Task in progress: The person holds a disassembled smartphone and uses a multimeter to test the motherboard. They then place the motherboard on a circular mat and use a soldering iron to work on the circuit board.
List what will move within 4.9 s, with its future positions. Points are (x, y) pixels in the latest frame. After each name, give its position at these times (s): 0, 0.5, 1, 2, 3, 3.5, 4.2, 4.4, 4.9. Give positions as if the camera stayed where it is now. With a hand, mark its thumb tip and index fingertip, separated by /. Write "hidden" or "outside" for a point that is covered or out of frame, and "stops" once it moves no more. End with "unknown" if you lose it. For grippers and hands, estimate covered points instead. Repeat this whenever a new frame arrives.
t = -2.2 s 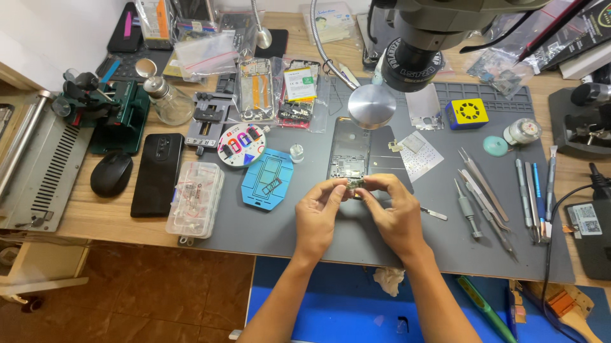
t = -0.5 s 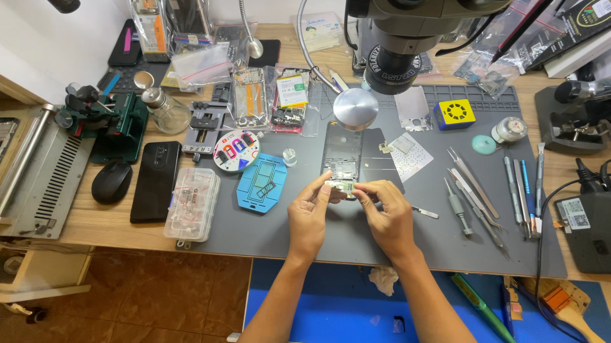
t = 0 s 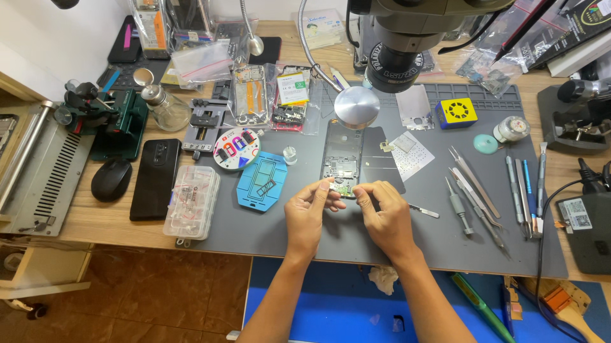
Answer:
disassembled smartphone frame: (342, 159) (342, 159) (345, 159) (363, 146) (368, 136) stops
small green circuit board: (342, 190) (342, 190) (315, 188) (321, 187) (349, 192) (347, 199) (350, 194) (351, 192) (386, 180)
round white board holder with colorful print: (236, 148) (236, 148) (236, 148) (236, 148) (236, 148) (236, 148) (237, 146) (229, 138) (321, 200)
left hand: (325, 184)/(333, 179) (327, 185)/(334, 179) (302, 189)/(306, 183) (306, 190)/(311, 184) (318, 197)/(320, 188) (273, 168)/(261, 153) (250, 166)/(228, 125) (240, 162)/(219, 120) (327, 238)/(318, 176)
right hand: (357, 188)/(354, 194) (356, 188)/(354, 193) (356, 191)/(361, 191) (378, 176)/(394, 153) (359, 196)/(355, 192) (360, 199)/(355, 187) (362, 197)/(358, 186) (363, 198)/(359, 187) (397, 195)/(400, 181)

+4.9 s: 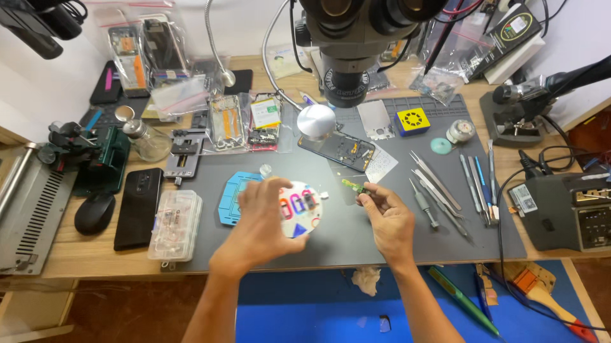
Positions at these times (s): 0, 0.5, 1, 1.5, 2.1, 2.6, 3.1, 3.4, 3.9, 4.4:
small green circuit board: (353, 186) (335, 202) (326, 206) (331, 202) (305, 195) (313, 202) (308, 199) (308, 197) (336, 236) (334, 233)
round white board holder with colorful print: (295, 209) (329, 204) (330, 204) (337, 203) stops
left hand: (304, 243)/(290, 187) (335, 219)/(323, 188) (337, 236)/(308, 190) (340, 217)/(329, 190) (316, 207)/(300, 183) (321, 217)/(309, 192) (317, 211)/(301, 186) (315, 210)/(299, 185) (340, 249)/(332, 221) (339, 247)/(332, 218)
right hand: (364, 198)/(366, 185) (339, 212)/(344, 201) (353, 202)/(355, 184) (366, 207)/(368, 202) (358, 219)/(368, 201) (359, 219)/(366, 197) (356, 216)/(367, 192) (356, 221)/(366, 197) (351, 221)/(367, 193) (352, 223)/(367, 196)

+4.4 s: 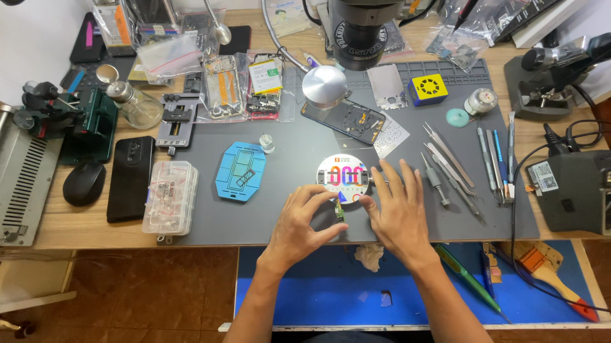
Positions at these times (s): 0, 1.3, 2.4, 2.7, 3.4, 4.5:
small green circuit board: (339, 210) (363, 224) stops
crumpled white tissue: (369, 255) (369, 255) (341, 261) (342, 252) (352, 247) (274, 198)
clear glass dispenser bottle: (140, 110) (140, 110) (132, 105) (141, 107) (262, 199) (284, 210)
metal pump cap with flip lid: (119, 91) (119, 91) (117, 90) (122, 90) (250, 183) (277, 199)
left hand: (344, 224)/(337, 194) (359, 230)/(353, 200) (141, 100)/(95, 87) (147, 103)/(103, 84) (267, 212)/(234, 148) (235, 184)/(238, 172)
right hand: (358, 199)/(375, 170) (375, 182)/(376, 168) (355, 261)/(342, 256) (346, 269)/(337, 254) (359, 247)/(349, 234) (288, 200)/(266, 202)

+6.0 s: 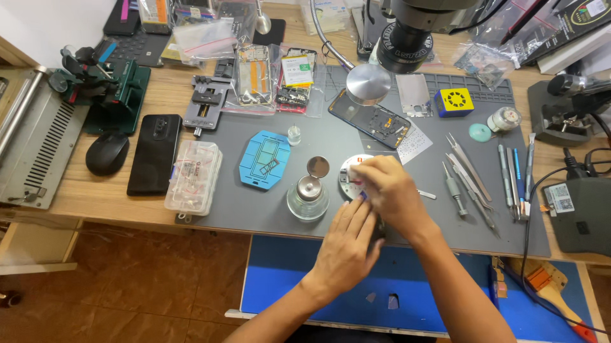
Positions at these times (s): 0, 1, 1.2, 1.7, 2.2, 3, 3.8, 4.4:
crumpled white tissue: (357, 175) (368, 179) (373, 190) (380, 186) (354, 193) (362, 193) (380, 200) (335, 203)
left hand: (381, 237)/(376, 209) (391, 239)/(373, 203) (389, 238)/(373, 205) (354, 225)/(360, 215) (319, 196)/(301, 179) (319, 198)/(299, 181) (322, 204)/(294, 176) (325, 206)/(281, 172)
right hand: (363, 176)/(352, 171) (373, 183)/(368, 180) (377, 190)/(371, 186) (394, 186)/(376, 176) (368, 184)/(354, 174) (373, 184)/(361, 173) (357, 195)/(366, 204) (303, 201)/(316, 172)

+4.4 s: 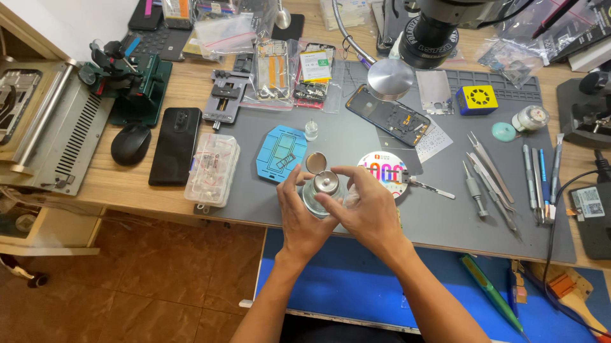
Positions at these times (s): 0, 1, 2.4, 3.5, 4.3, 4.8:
crumpled white tissue: (351, 198) (353, 197) (446, 201) (447, 203) (435, 207) (431, 198)
left hand: (341, 201)/(299, 166) (341, 202)/(298, 167) (337, 197)/(314, 173) stops
right hand: (320, 194)/(334, 166) (323, 192)/(331, 166) (429, 182)/(433, 171) (430, 184)/(428, 178) (446, 190)/(426, 178) (443, 192)/(427, 175)

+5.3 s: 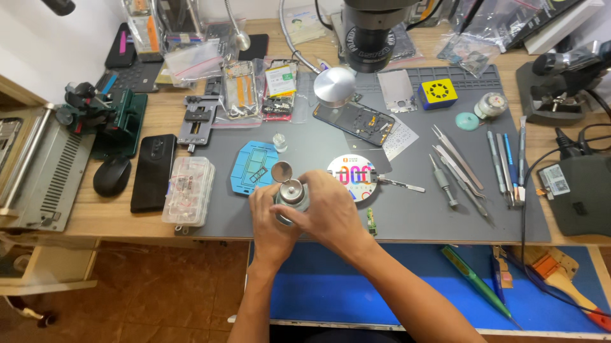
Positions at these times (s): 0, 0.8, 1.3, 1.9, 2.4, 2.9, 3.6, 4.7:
crumpled white tissue: hidden hidden (320, 174) (332, 191) (308, 197) (365, 177) (425, 186) (367, 201)
metal pump cap with flip lid: (291, 191) (290, 188) (289, 186) (269, 175) (273, 174) (308, 165) (343, 159) (241, 183)
left hand: (309, 207)/(283, 187) (312, 209)/(287, 193) (296, 205)/(271, 163) (276, 191)/(249, 155) (278, 191)/(248, 149) (320, 187)/(286, 142) (350, 174)/(327, 145) (244, 189)/(228, 166)
right hand: (277, 205)/(300, 180) (283, 206)/(286, 179) (302, 191)/(300, 158) (336, 196)/(333, 177) (312, 204)/(312, 186) (368, 187)/(372, 172) (431, 194)/(438, 181) (372, 204)/(365, 190)

